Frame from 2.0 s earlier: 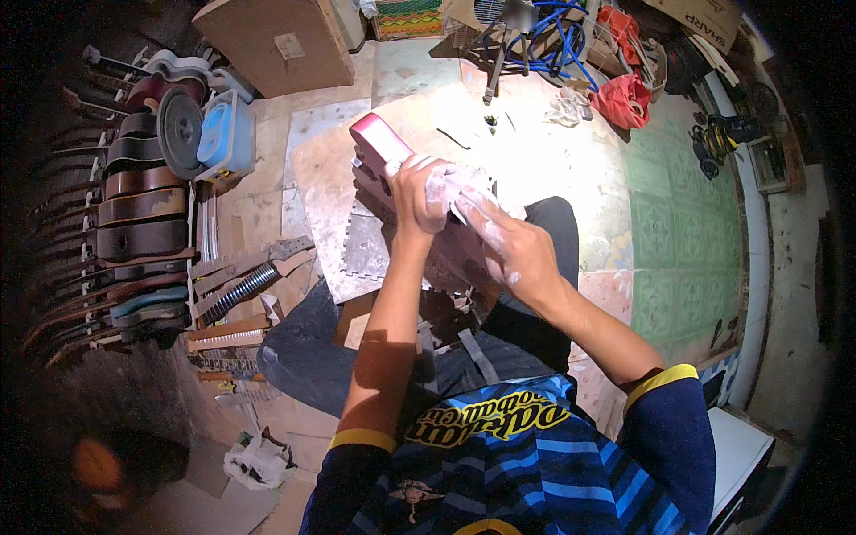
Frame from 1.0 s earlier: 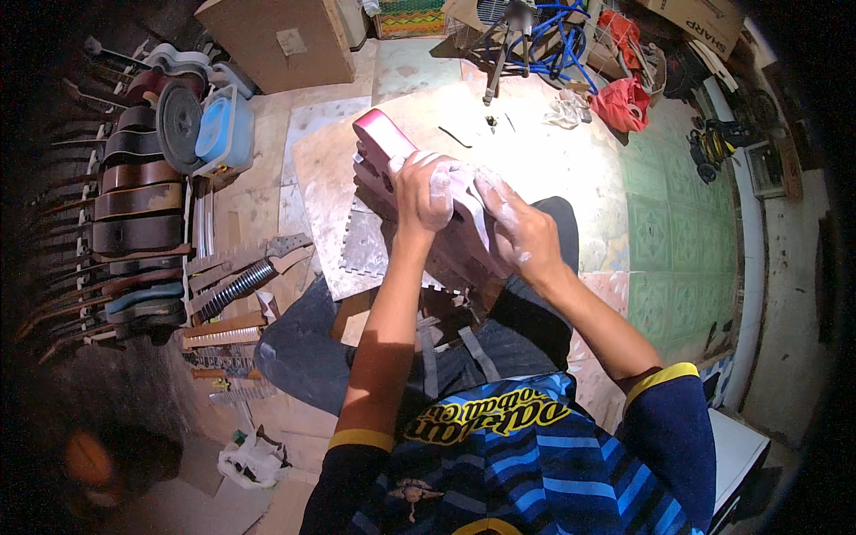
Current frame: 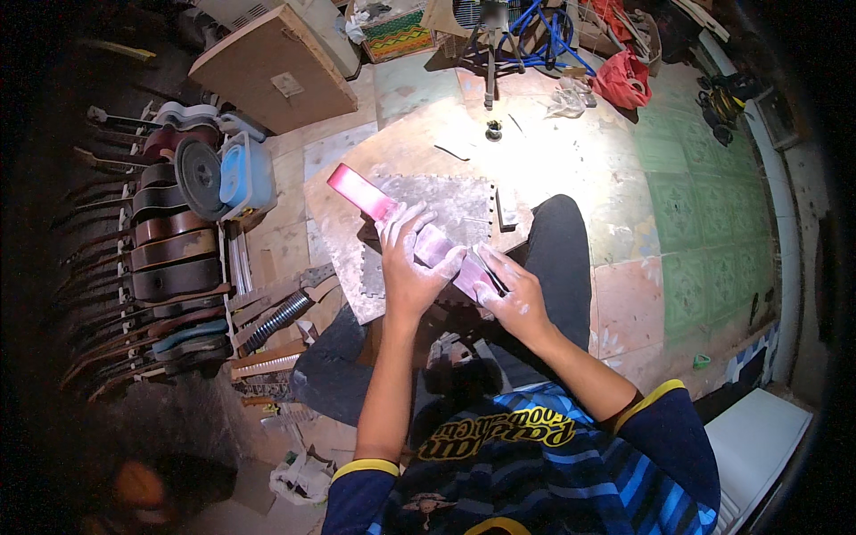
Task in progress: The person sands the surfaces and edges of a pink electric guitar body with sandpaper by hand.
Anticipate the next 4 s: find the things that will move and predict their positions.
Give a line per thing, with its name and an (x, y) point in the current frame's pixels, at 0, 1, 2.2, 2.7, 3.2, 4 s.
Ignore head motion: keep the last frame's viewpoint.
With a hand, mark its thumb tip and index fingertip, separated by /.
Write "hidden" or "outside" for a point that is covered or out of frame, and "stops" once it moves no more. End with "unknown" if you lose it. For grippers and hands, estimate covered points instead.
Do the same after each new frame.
pink electric guitar body: (417, 243) (410, 232) (417, 228) (419, 226) (431, 219) (419, 219)
folded sandpaper pad: (490, 272) (453, 254) (451, 256) (445, 236) (508, 216) (458, 212)
left hand: (457, 248)/(431, 216) (416, 205)/(430, 206) (417, 202)/(432, 203) (417, 200)/(435, 203) (483, 221)/(454, 187) (482, 236)/(455, 185)
right hand: (477, 288)/(481, 249) (474, 289)/(455, 251) (466, 286)/(446, 248) (462, 280)/(443, 240) (514, 234)/(507, 210) (495, 231)/(459, 208)

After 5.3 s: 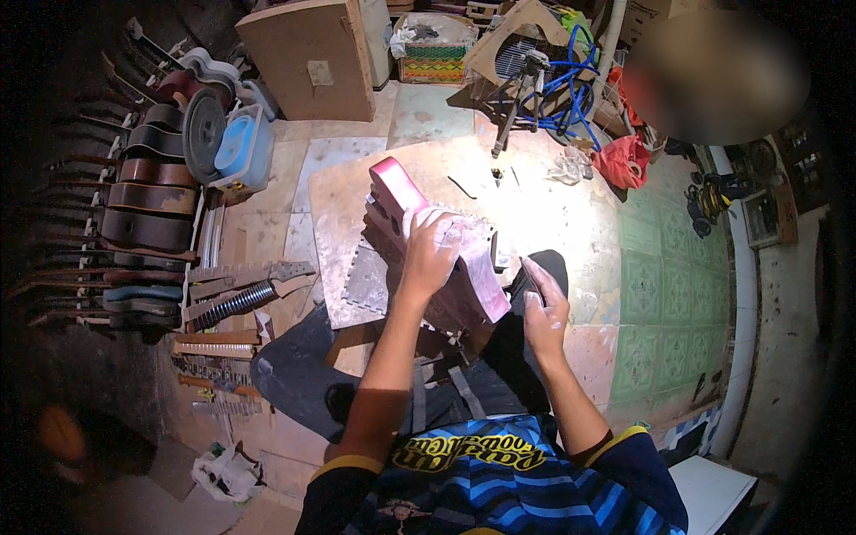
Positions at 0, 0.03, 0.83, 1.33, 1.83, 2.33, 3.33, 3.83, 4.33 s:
pink electric guitar body: (441, 251) (442, 251) (447, 251) (440, 244) (436, 250) (422, 251) (417, 254) (408, 257) (431, 273)
folded sandpaper pad: (530, 277) (529, 277) (528, 236) (501, 261) (513, 261) (478, 206) (450, 207) (426, 221) (470, 234)
left hand: (464, 233)/(460, 223) (463, 233)/(460, 222) (463, 218)/(467, 213) (419, 189)/(394, 153) (392, 178)/(363, 168) (422, 207)/(380, 182) (416, 204)/(379, 185) (401, 214)/(362, 199) (449, 275)/(410, 242)
right hand: (531, 295)/(527, 262) (528, 295)/(525, 262) (525, 258)/(520, 230) (467, 275)/(499, 240) (483, 273)/(503, 241) (466, 243)/(466, 204) (452, 234)/(453, 196) (443, 260)/(432, 218) (477, 270)/(460, 234)

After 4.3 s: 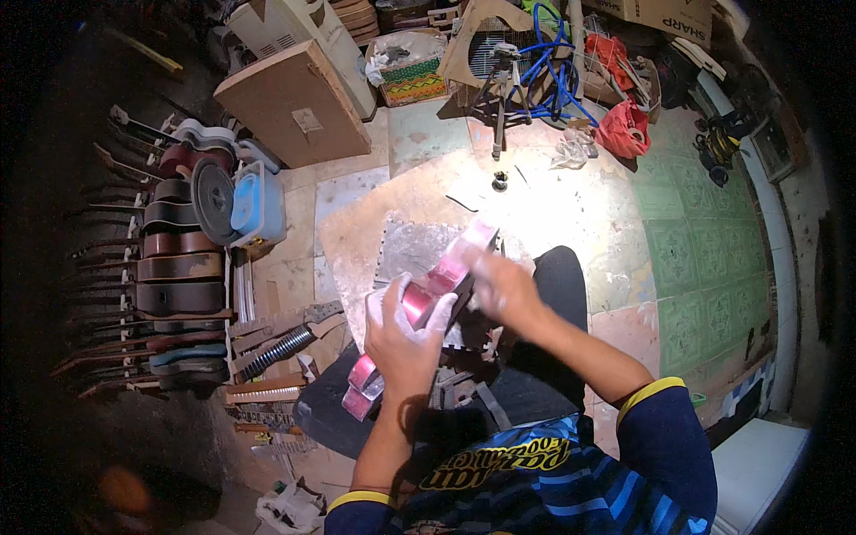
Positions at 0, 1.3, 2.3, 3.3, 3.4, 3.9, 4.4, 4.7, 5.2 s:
pink electric guitar body: (425, 305) (443, 352) (439, 342) stops
folded sandpaper pad: (465, 254) (516, 269) (491, 304) (505, 270) (492, 296) (499, 284) (491, 280) (478, 294) (492, 263)
left hand: (444, 302)/(399, 281) (489, 382)/(487, 370) (478, 360)/(461, 335) (479, 352)/(455, 335) (479, 353)/(454, 336) (478, 354)/(450, 338) (478, 347)/(448, 329) (474, 349)/(444, 332) (469, 352)/(442, 331)
right hand: (481, 287)/(455, 257) (539, 306)/(510, 274) (524, 315)/(497, 291) (526, 302)/(498, 273) (526, 302)/(499, 271) (530, 297)/(502, 265) (517, 296)/(489, 268) (513, 303)/(483, 277) (505, 295)/(480, 271)

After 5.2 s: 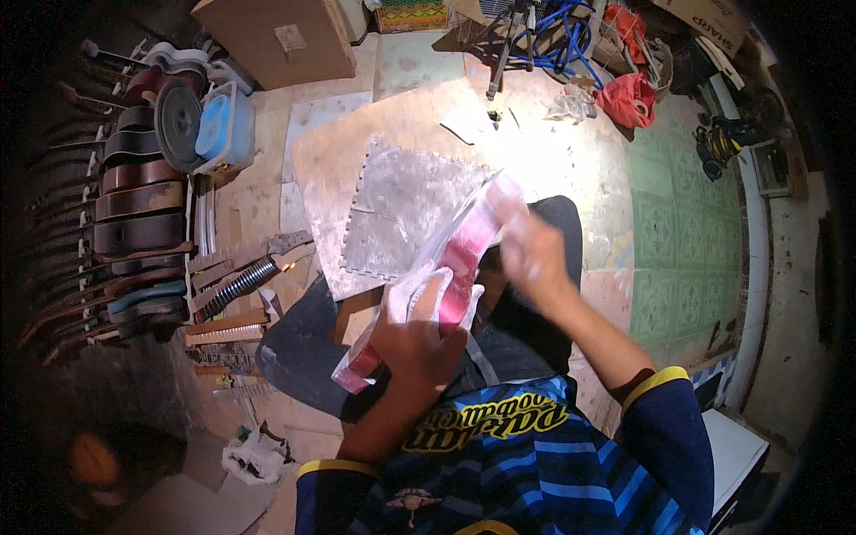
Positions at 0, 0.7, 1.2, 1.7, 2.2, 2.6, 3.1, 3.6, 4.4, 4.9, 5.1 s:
pink electric guitar body: (436, 277) (441, 279) (442, 277) (439, 281) (443, 280) (445, 277) (444, 270) (438, 268) (436, 263) (425, 247) (416, 240)
folded sandpaper pad: (500, 201) (474, 239) (500, 217) (507, 186) (508, 193) (507, 206) (514, 172) (502, 204) (515, 191) (471, 196) (433, 216)
left hand: (471, 299)/(444, 272) (467, 302)/(435, 275) (463, 314)/(428, 288) (467, 300)/(432, 270) (474, 305)/(446, 270) (478, 302)/(448, 265) (464, 295)/(428, 266) (455, 288)/(419, 262) (454, 278)/(414, 255) (426, 259)/(378, 240) (412, 247)/(362, 229)
right hand: (509, 239)/(487, 207) (510, 250)/(486, 216) (511, 252)/(489, 212) (512, 229)/(493, 193) (524, 218)/(502, 182) (512, 237)/(488, 206) (525, 215)/(507, 192) (508, 248)/(488, 195) (526, 211)/(514, 181) (470, 228)/(454, 188) (453, 248)/(429, 208)

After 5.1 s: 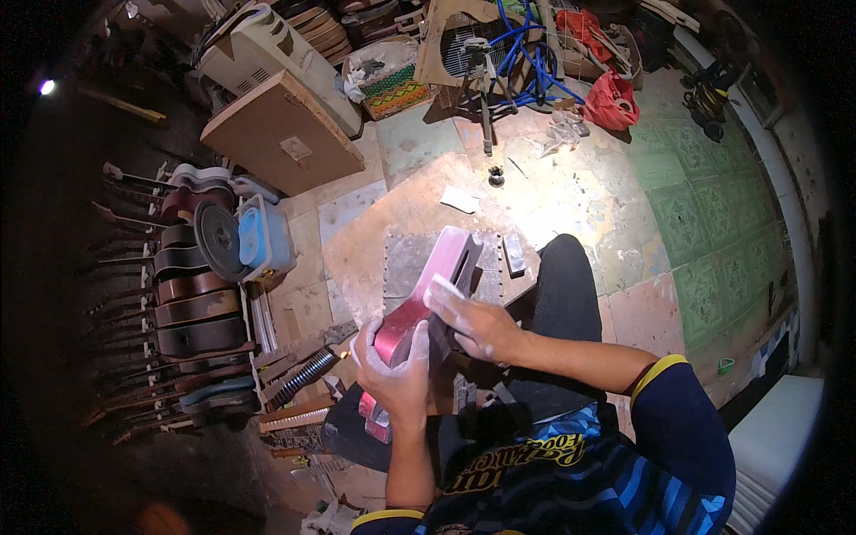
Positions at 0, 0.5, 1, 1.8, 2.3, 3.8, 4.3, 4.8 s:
pink electric guitar body: (421, 321) (436, 327) (433, 332) (439, 333) (438, 338) (436, 339) (431, 335) (414, 315)
folded sandpaper pad: (440, 294) (472, 245) (475, 249) (466, 288) (465, 273) (467, 290) (513, 245) (508, 295)
left hand: (420, 327)/(376, 321) (448, 335)/(404, 328) (454, 341)/(409, 333) (463, 336)/(421, 322) (461, 336)/(417, 327) (469, 337)/(430, 327) (451, 325)/(412, 318) (406, 291)/(377, 270)
right hand: (466, 316)/(433, 289) (489, 284)/(461, 258) (494, 276)/(468, 247) (496, 294)/(465, 270) (483, 293)/(455, 274) (500, 298)/(465, 281) (527, 245)/(506, 232) (500, 311)/(494, 285)

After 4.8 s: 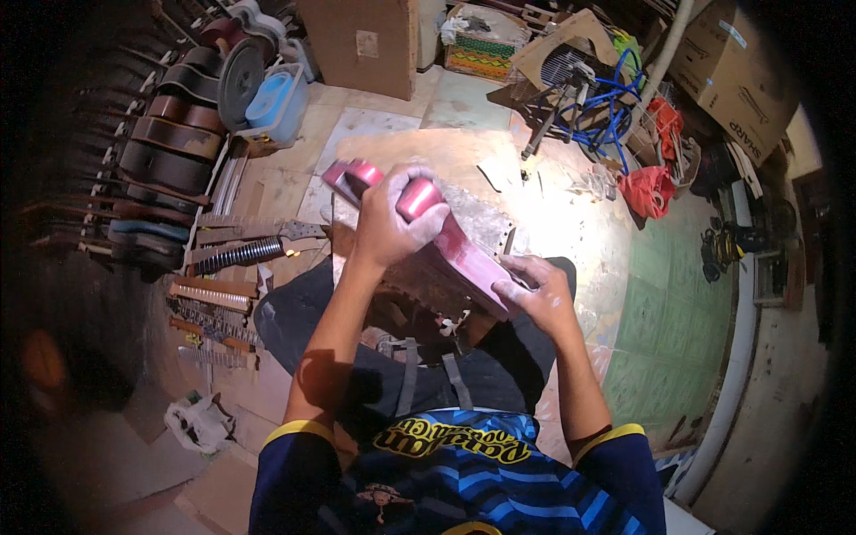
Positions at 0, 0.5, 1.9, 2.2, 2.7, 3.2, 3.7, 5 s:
pink electric guitar body: (428, 241) (441, 235) (470, 222) (467, 225) (469, 232) (467, 235) (460, 239) (460, 243)
folded sandpaper pad: (515, 274) (480, 304) (533, 274) (522, 272) (481, 222) (485, 226) (481, 231) (482, 233)
left hand: (445, 212)/(427, 178) (467, 249)/(405, 167) (439, 256)/(426, 219) (433, 258)/(423, 219) (449, 262)/(432, 226) (451, 261)/(437, 225) stops
right hand: (501, 284)/(505, 259) (455, 315)/(467, 283) (527, 289)/(530, 263) (519, 287)/(517, 251) (488, 256)/(474, 217) (498, 255)/(478, 215) (491, 272)/(471, 229) (498, 262)/(479, 221)

